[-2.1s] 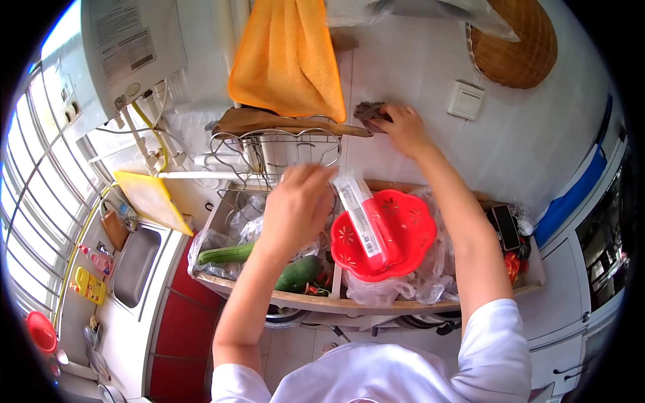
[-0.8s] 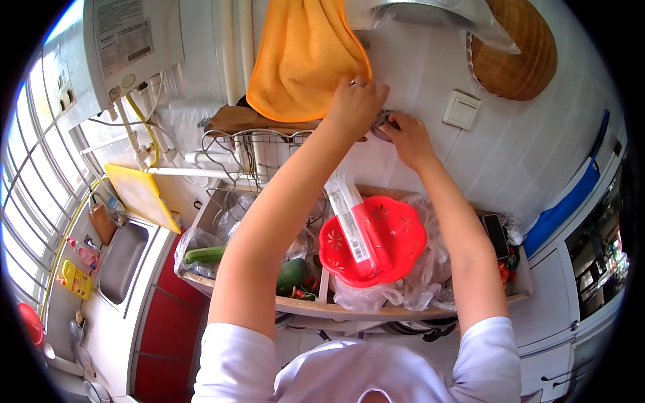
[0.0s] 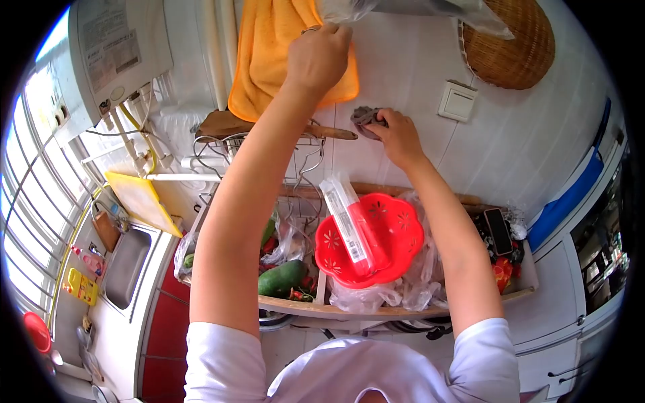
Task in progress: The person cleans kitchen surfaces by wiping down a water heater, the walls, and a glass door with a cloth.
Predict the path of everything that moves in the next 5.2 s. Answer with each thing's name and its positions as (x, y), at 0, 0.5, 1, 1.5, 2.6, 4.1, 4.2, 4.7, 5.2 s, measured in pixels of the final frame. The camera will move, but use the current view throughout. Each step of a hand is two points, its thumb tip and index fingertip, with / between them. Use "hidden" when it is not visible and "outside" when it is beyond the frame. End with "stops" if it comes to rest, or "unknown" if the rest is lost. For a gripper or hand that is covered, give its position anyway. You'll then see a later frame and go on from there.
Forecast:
gray-brown cleaning cloth: (367, 121) (361, 113) (342, 130) (324, 147) (376, 162) (483, 131) (487, 120) (435, 101) (437, 84)
orange hand towel: (282, 58) (281, 61) (275, 82) (286, 68) stops
left hand: (334, 48)/(340, 41) (327, 62)/(341, 50) (325, 101)/(337, 88) (298, 195)/(295, 190) (299, 192)/(294, 193) (396, 133)/(402, 73) stops
right hand: (375, 131)/(370, 126) (377, 124)/(363, 116) (325, 147)/(313, 135) (339, 158)/(333, 153) (390, 170)/(382, 168) (478, 143)/(483, 128) (481, 130)/(488, 114) (447, 118)/(439, 104) (446, 102)/(442, 86)

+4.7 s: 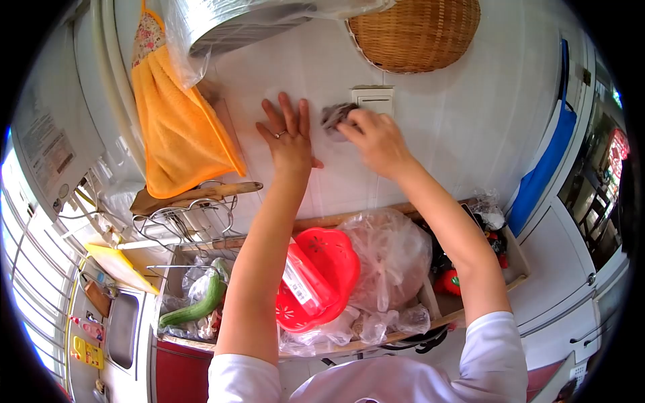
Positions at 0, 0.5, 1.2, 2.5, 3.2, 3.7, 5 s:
gray-brown cleaning cloth: (339, 119) (336, 98) (401, 157) (478, 104) (476, 133) (475, 79) (527, 26)
left hand: (317, 164)/(300, 100) (318, 165)/(301, 102) (314, 165)/(297, 100) (408, 157)/(420, 100) (408, 158)/(423, 99) (411, 160)/(419, 100) (473, 126)/(482, 72)
right hand: (359, 132)/(344, 120) (352, 115)/(343, 98) (416, 165)/(407, 158) (479, 117)/(479, 105) (480, 145)/(481, 130) (486, 95)/(482, 77) (515, 30)/(517, 14)

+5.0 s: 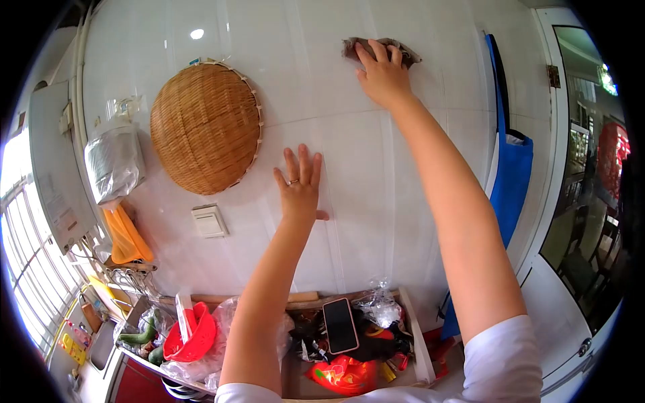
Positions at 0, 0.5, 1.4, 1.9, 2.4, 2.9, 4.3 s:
gray-brown cleaning cloth: (381, 52) (371, 56) (346, 60) (343, 60) (339, 63) (336, 69) (408, 175)
left hand: (324, 218)/(315, 155) (323, 217)/(315, 155) (332, 213)/(319, 153) (332, 214)/(319, 153) (333, 213)/(319, 153) (334, 216)/(318, 153) (371, 182)/(348, 164)
right hand: (361, 71)/(359, 47) (362, 71)/(357, 52) (364, 79)/(354, 61) (355, 74)/(351, 63) (356, 80)/(343, 59) (349, 87)/(341, 65) (416, 151)/(395, 144)

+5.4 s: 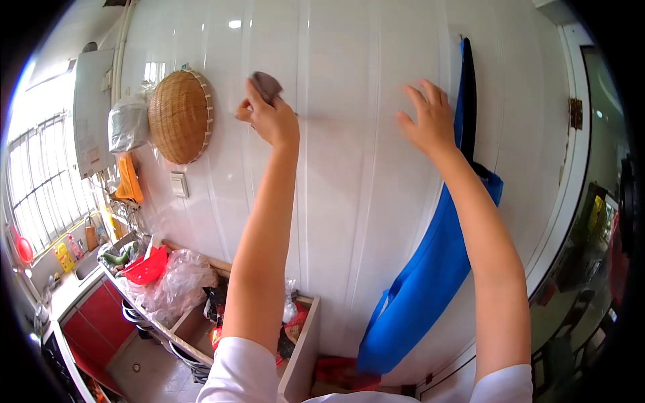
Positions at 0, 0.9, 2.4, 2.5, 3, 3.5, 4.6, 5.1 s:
gray-brown cleaning cloth: (265, 88) (274, 8) outside outside (325, 24) (379, 139) (417, 54) (411, 2)
left hand: (275, 99)/(252, 79) (310, 9)/outside outside (409, 10)/outside (360, 42)/(350, 16) (385, 186)/(402, 153) (434, 82)/(437, 58) (437, 13)/(435, 1)
right hand: (402, 114)/(407, 89) (398, 106)/(407, 77) (398, 110)/(409, 80) (398, 110)/(408, 80) (398, 109)/(408, 81) (421, 120)/(416, 98) (512, 130)/(517, 114) (500, 123)/(514, 107)

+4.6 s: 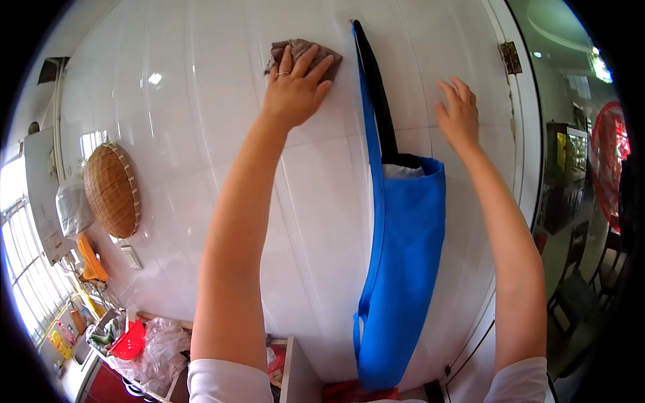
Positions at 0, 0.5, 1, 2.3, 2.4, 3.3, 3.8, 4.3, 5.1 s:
gray-brown cleaning cloth: (303, 58) (293, 6) hidden (404, 50) (415, 64) (388, 163) (434, 90) (457, 51) outside
blue apron with black straps: (403, 257) (403, 257) (403, 257) (403, 257) (403, 257) (324, 252) (373, 256) (417, 228) (414, 225)
left hand: (330, 82)/(328, 54) (323, 7)/outside unknown
right hand: (439, 102)/(441, 82) (423, 99)/(434, 75) (423, 103)/(435, 77) (441, 61)/(431, 44) (435, 74)/(426, 57) (392, 181)/(380, 160) (440, 99)/(432, 85) (464, 66)/(461, 54) (375, 11)/outside

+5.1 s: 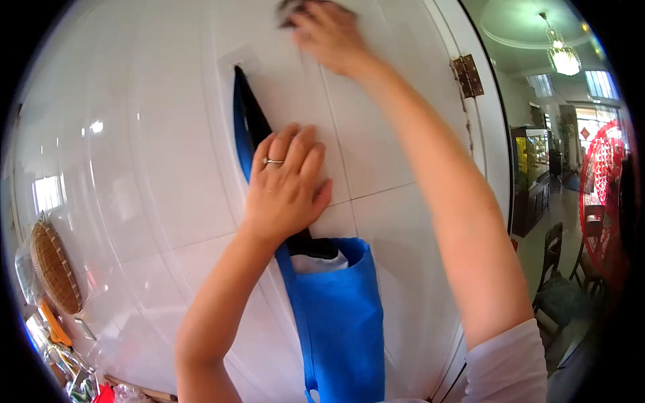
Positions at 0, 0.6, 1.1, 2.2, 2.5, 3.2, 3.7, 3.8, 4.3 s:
gray-brown cleaning cloth: (310, 12) (426, 43) (437, 208) (462, 203) (419, 289) (366, 335) (443, 334) (434, 347) (458, 299)
blue apron with black straps: (341, 317) (348, 315) (361, 334) (345, 352) (321, 352) (311, 356) (320, 357) stops
left hand: (323, 181)/(320, 149) (322, 177)/(324, 149) (322, 173)/(324, 147) (387, 335)/(390, 320) (334, 341)/(332, 326) (321, 333)/(318, 317) (329, 333)/(320, 315) stops
right hand: (278, 43)/(277, 13) (409, 63)/(419, 44) (416, 239)/(430, 217) (449, 230)/(456, 212) (423, 299)/(421, 297) (375, 341)/(374, 342) (437, 335)/(447, 326) (430, 346)/(438, 339) (448, 302)/(461, 289)

